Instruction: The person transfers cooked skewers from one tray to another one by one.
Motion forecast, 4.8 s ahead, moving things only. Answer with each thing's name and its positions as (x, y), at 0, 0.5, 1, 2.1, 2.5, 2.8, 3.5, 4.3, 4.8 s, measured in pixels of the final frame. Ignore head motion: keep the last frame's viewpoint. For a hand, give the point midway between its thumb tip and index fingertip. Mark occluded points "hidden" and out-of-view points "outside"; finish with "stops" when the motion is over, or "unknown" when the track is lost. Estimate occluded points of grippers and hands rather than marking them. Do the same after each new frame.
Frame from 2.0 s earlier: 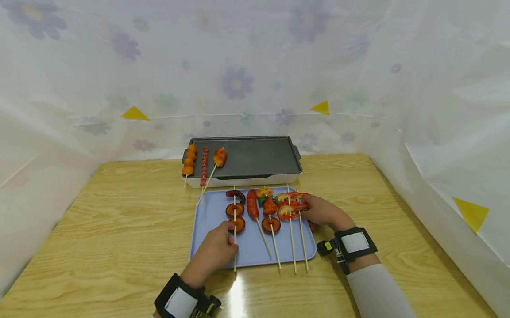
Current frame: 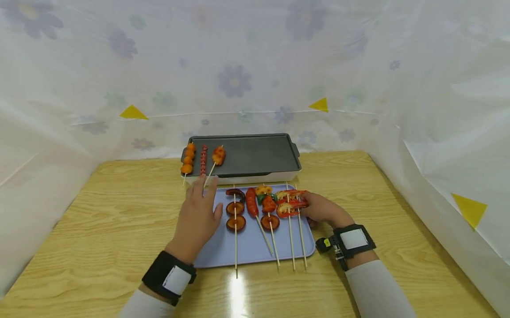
chicken wing skewer: (218, 156) (218, 156) (219, 156) (218, 149) (219, 153) (220, 161) (219, 185) (219, 203) (219, 203)
left hand: (221, 191) (225, 177) (212, 186) (215, 187) (218, 195) (218, 206) (216, 231) (217, 243) (219, 242)

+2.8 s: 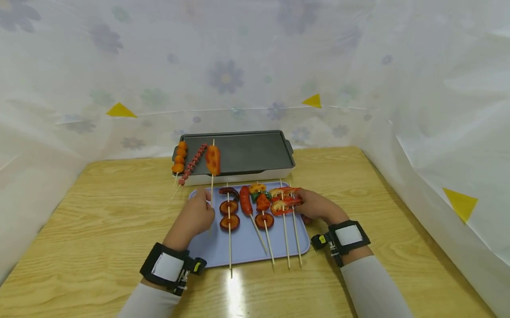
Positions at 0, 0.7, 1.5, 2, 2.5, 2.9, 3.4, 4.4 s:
chicken wing skewer: (213, 160) (212, 184) (212, 203) stops
left hand: (212, 205) (210, 231) (211, 244) (213, 242) (214, 241) (214, 222) (201, 189) (179, 191)

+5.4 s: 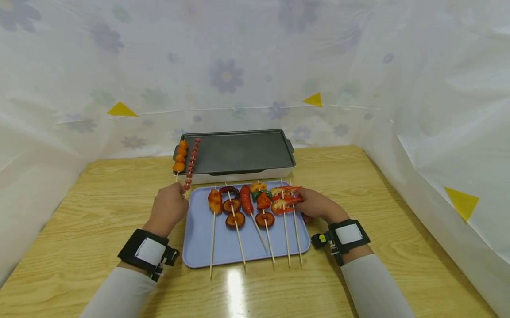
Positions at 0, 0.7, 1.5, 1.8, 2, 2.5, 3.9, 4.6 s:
thin red meat skewer: (192, 163) (194, 157) (193, 189) (194, 199) (195, 206) (197, 216) (205, 218) (205, 218)
left hand: (184, 197) (192, 198) (186, 233) (186, 242) (187, 249) (191, 256) (201, 223) (198, 187)

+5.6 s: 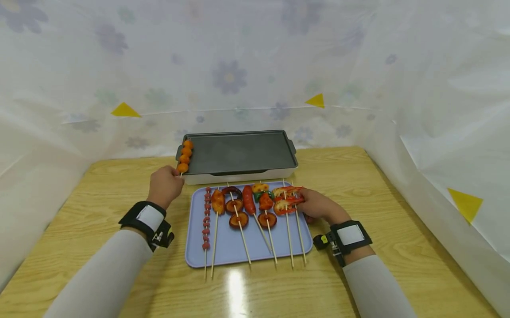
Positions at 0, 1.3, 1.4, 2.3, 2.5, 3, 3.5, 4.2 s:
orange ball skewer: (186, 156) (183, 153) (184, 153) (182, 151) (179, 154) (186, 164) (196, 191) (197, 206)
left hand: (180, 177) (182, 178) (182, 178) (186, 180) (184, 185) (187, 197) (194, 223) (193, 237)

